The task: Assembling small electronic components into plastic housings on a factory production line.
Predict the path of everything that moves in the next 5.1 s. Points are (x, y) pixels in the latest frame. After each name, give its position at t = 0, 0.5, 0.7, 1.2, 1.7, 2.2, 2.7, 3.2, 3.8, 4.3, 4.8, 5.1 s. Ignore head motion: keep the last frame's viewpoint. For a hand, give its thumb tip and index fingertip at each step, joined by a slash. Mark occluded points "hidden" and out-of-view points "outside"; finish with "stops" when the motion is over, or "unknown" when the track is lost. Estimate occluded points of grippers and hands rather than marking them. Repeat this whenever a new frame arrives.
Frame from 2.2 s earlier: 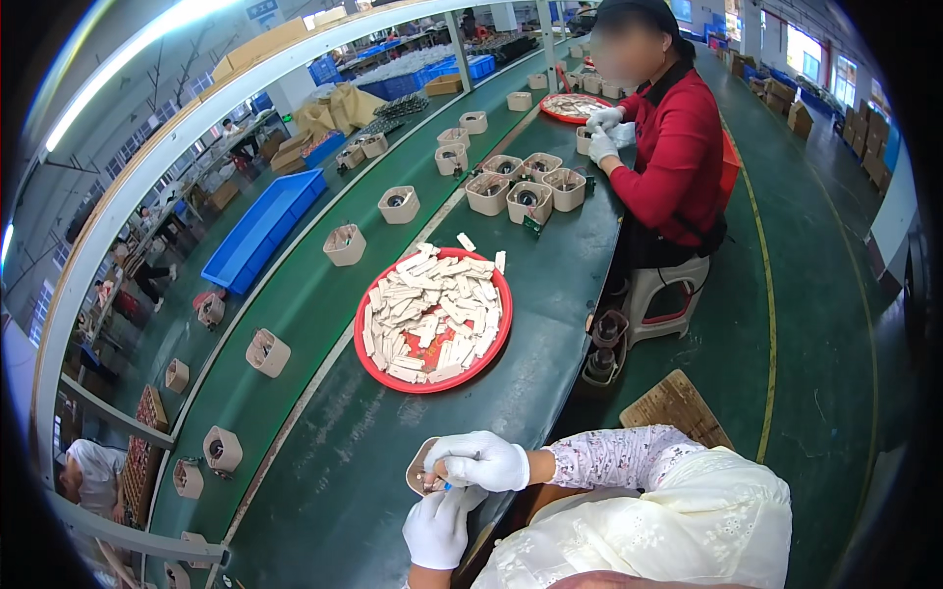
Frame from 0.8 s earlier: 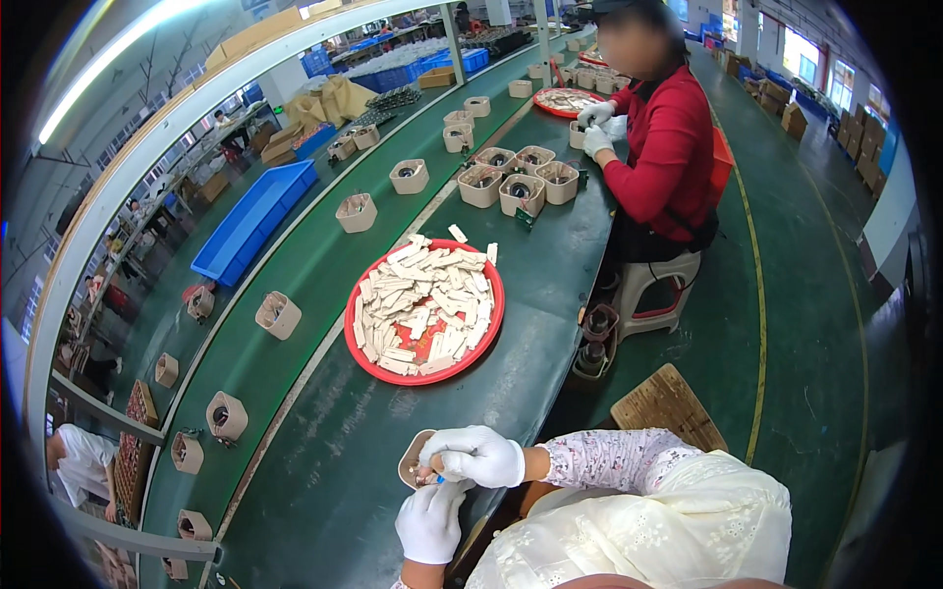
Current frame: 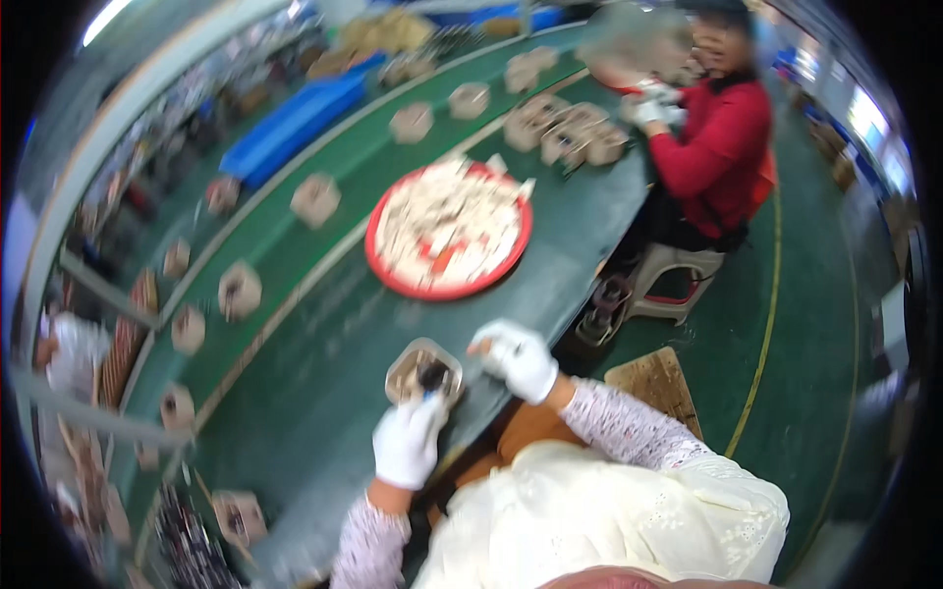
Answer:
beige speaker housing with blue battery: (423, 375) (395, 418) (383, 418) (392, 413) (395, 406) (378, 409) (386, 406) (384, 405) (386, 407) (378, 409) (373, 397) (377, 402)
small beige plastic strip: hidden hidden hidden hidden (461, 340) (403, 425) (417, 426) (417, 420) (420, 423) (412, 416) hidden hidden
left hand: (437, 419)/(438, 400) (422, 450)/(423, 427) (411, 455)/(415, 432) (410, 460)/(414, 433) (415, 455)/(419, 428) (420, 451)/(392, 406) (407, 451)/(412, 430) (408, 449)/(414, 432) (410, 448)/(416, 433) (404, 450)/(417, 430) (411, 449)/(410, 439) (414, 449)/(417, 435)
right hand: (482, 343)/(469, 346) (484, 334)/(475, 338) (468, 264)/(463, 269) (445, 212)/(444, 208) (471, 326)/(465, 316) (416, 409)/(411, 404) (432, 414)/(416, 417) (430, 410)/(417, 411) (435, 403)/(425, 403) (411, 398)/(398, 392) (395, 427)/(390, 421) (426, 444)/(398, 426)

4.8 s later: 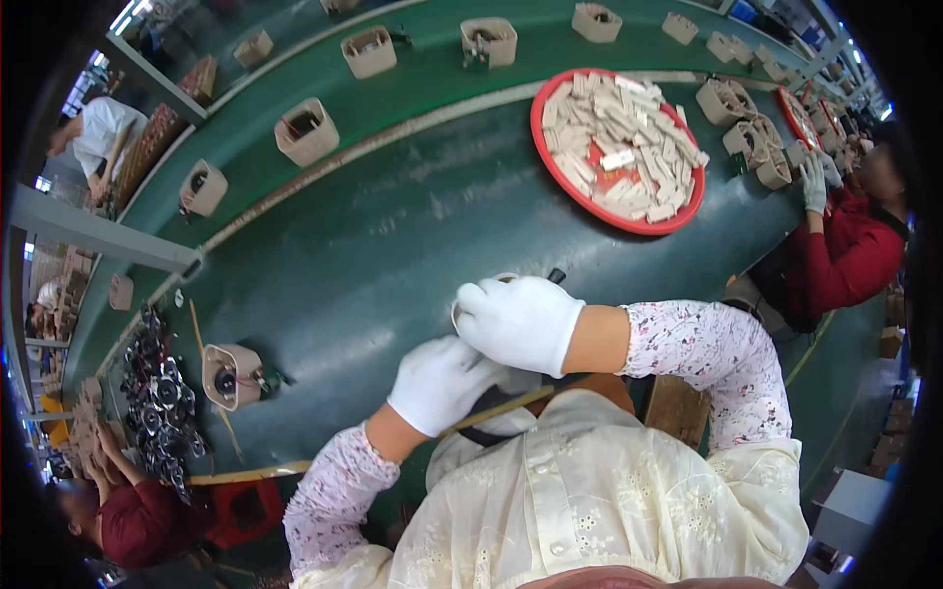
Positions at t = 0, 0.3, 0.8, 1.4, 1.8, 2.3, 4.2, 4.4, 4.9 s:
beige speaker housing with blue battery: (491, 299) (498, 310) (502, 185) (561, 26) (592, 30) stops
beige speaker housing with circuit board: (489, 41) (489, 41) (489, 41) (489, 41) (510, 34) (521, 33) (507, 294) stops
thin metal tweezers: (556, 275) (559, 273) (565, 270) (571, 267) hidden hidden (574, 359) (567, 357) (548, 352)
left hand: (492, 369)/(497, 358) (494, 370)/(506, 356) (468, 249)/(476, 226) (476, 53)/(489, 29) (551, 37)/(542, 32) (551, 30)/(545, 30) (461, 342)/(459, 326) (472, 331)/(470, 320) (508, 358)/(518, 331)
right hand: (491, 341)/(487, 330) (525, 379)/(505, 348) (532, 286)/(526, 264) (517, 311)/(502, 298) (511, 317)/(496, 302) (505, 319)/(494, 302) (566, 334)/(553, 326) (547, 352)/(550, 326) (551, 338)/(544, 328)

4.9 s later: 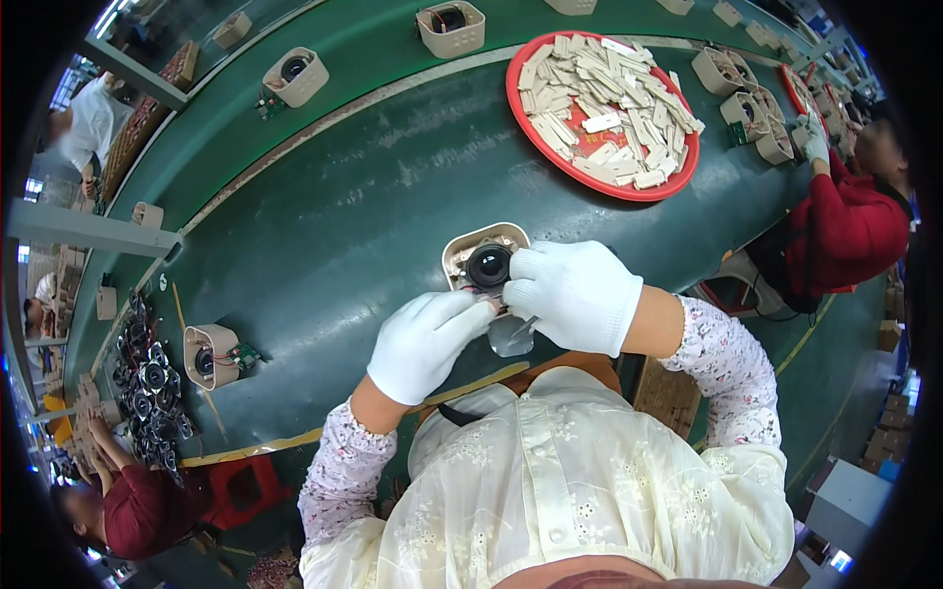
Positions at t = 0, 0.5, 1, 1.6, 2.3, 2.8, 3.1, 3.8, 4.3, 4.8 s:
beige speaker housing with circuit board: (488, 267) (502, 267) (519, 281) (509, 276) (494, 246) (497, 242) (499, 245) (491, 271) (487, 278) (491, 286)
small beige plastic strip: hidden hidden hidden hidden hidden hidden hidden (597, 130) (578, 200) (593, 244)
thin metal tweezers: (525, 327) (538, 310) (549, 347) hidden hidden (592, 267) (583, 274) (585, 239) (586, 224) hidden
left hand: (481, 332)/(491, 304) (479, 333)/(503, 303) (505, 337)/(514, 280) (502, 340)/(514, 319) (505, 315)/(515, 303) (498, 326)/(510, 298) (494, 325)/(494, 266) (483, 339)/(482, 276) (484, 341)/(481, 282) (497, 353)/(495, 285)
right hand: (528, 312)/(520, 300) (537, 306)/(532, 297) (550, 325)/(544, 322) (544, 322)/(540, 318) (565, 212)/(533, 218) (540, 259)/(515, 273) (529, 267)/(502, 275) (613, 132)/(608, 126) (595, 203)/(590, 199) (601, 248)/(604, 234)

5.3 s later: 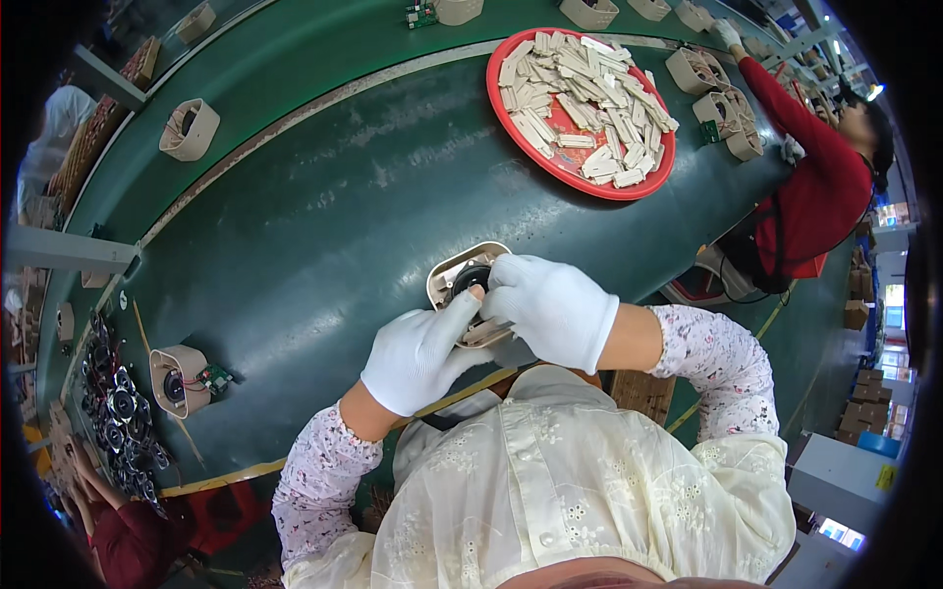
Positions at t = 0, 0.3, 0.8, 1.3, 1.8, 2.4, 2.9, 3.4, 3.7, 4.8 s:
beige speaker housing with circuit board: (474, 290) (458, 289) (467, 287) (475, 280) (483, 261) outside outside outside outside hidden
beige speaker housing with circuit board: (457, 7) (457, 7) (457, 7) (457, 7) (457, 7) outside outside (516, 264) (492, 270) (495, 269)
thin metal tweezers: hidden hidden hidden hidden (587, 337) (476, 277) (492, 258) hidden hidden (532, 347)
left hand: (482, 356)/(475, 284) (479, 355)/(469, 285) (479, 355)/(473, 283) (475, 350)/(483, 328) (444, 321)/(459, 301) (522, 2)/outside (469, 8)/(468, 3) (432, 304)/(447, 272) (452, 322)/(444, 309) (447, 322)/(436, 308)
right hand: (507, 322)/(493, 314) (509, 315)/(499, 303) (507, 312)/(497, 307) (503, 334)/(486, 312) (536, 307)/(518, 288) (477, 262)/(468, 250) (484, 238)/(483, 233) (516, 232)/(511, 207) (503, 230)/(493, 207) (532, 325)/(530, 307)

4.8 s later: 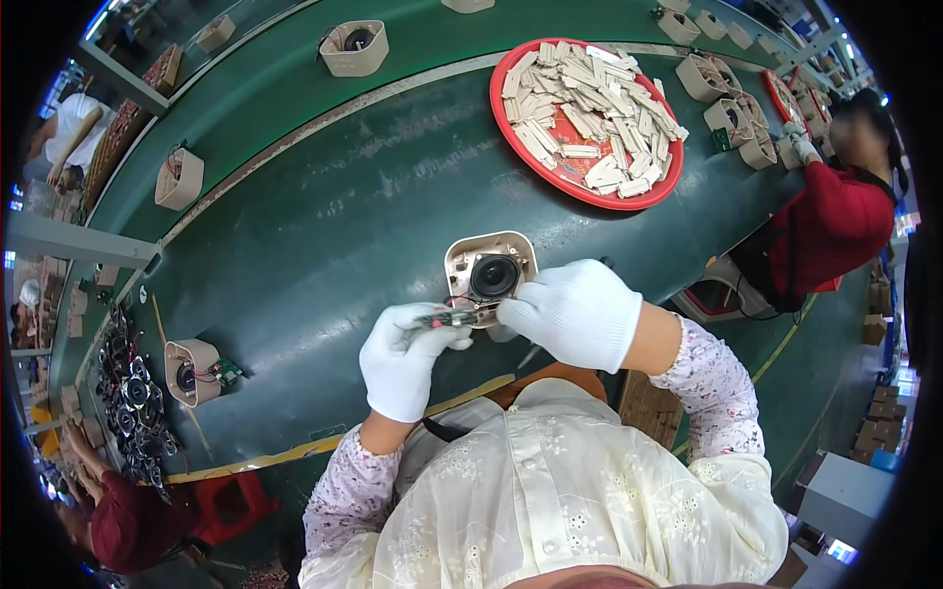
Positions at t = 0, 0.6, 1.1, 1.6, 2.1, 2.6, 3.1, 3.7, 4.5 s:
beige speaker housing with circuit board: (491, 277) (492, 286) (495, 291) (488, 291) (491, 285) (496, 278) (476, 299) (461, 307) (449, 310)
small beige plastic strip: hidden hidden hidden hidden hidden hidden hidden (588, 131) (484, 342)
thin metal tweezers: (529, 355) (529, 346) (529, 347) (518, 338) (543, 325) (582, 304) (650, 223) hidden hidden
left hand: (447, 328)/(437, 314) (467, 346)/(490, 319) (486, 342)/(485, 273) (472, 357)/(492, 335) (480, 349)/(500, 318) (487, 349)/(484, 318) (472, 364)/(466, 328) (470, 376)/(463, 320) (472, 367)/(464, 309)
right hand: (530, 333)/(528, 315) (530, 322)/(525, 314) (527, 323)/(524, 320) (517, 328)/(515, 321) (553, 264)/(518, 269) (528, 292)/(502, 301) (614, 213)/(599, 202) (599, 178)/(582, 152) (509, 328)/(501, 324)

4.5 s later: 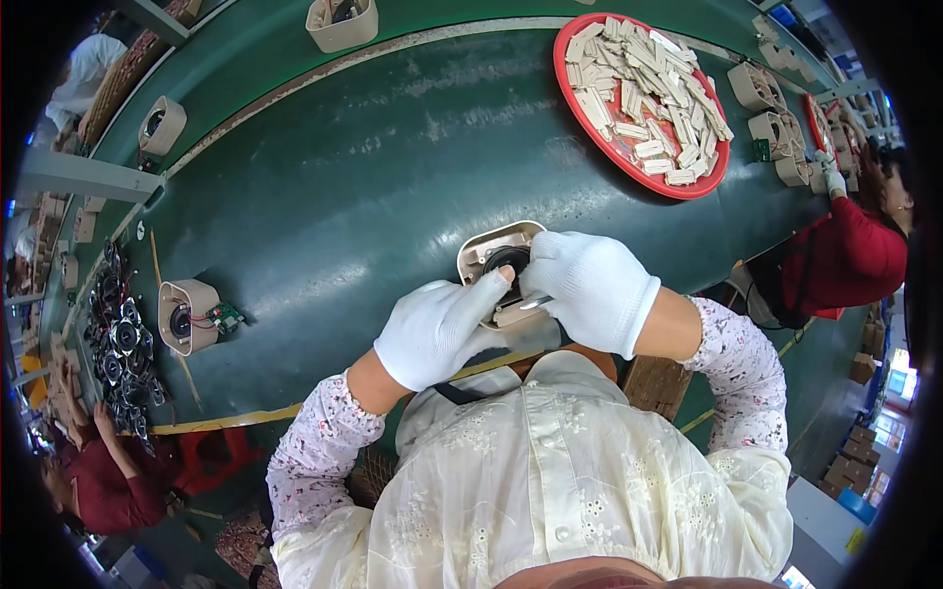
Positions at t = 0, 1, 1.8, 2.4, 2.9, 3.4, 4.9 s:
beige speaker housing with circuit board: (504, 272) (543, 280) outside stops
beige speaker housing with circuit board: (161, 125) (161, 125) (213, 88) (625, 237) (553, 268) (516, 322) (620, 263)
left hand: (502, 335)/(505, 272) (483, 339)/(493, 320) (191, 106)/(189, 105) (452, 277)/(469, 262) (490, 316)/(505, 297) (488, 295)/(474, 233) (506, 311)/(544, 290)
right hand: (547, 299)/(539, 294) (540, 344)/(517, 324) (525, 263)/(512, 240) (551, 204)/(541, 171) (553, 200)/(537, 178) (597, 221)/(586, 197) (571, 296)/(570, 288)

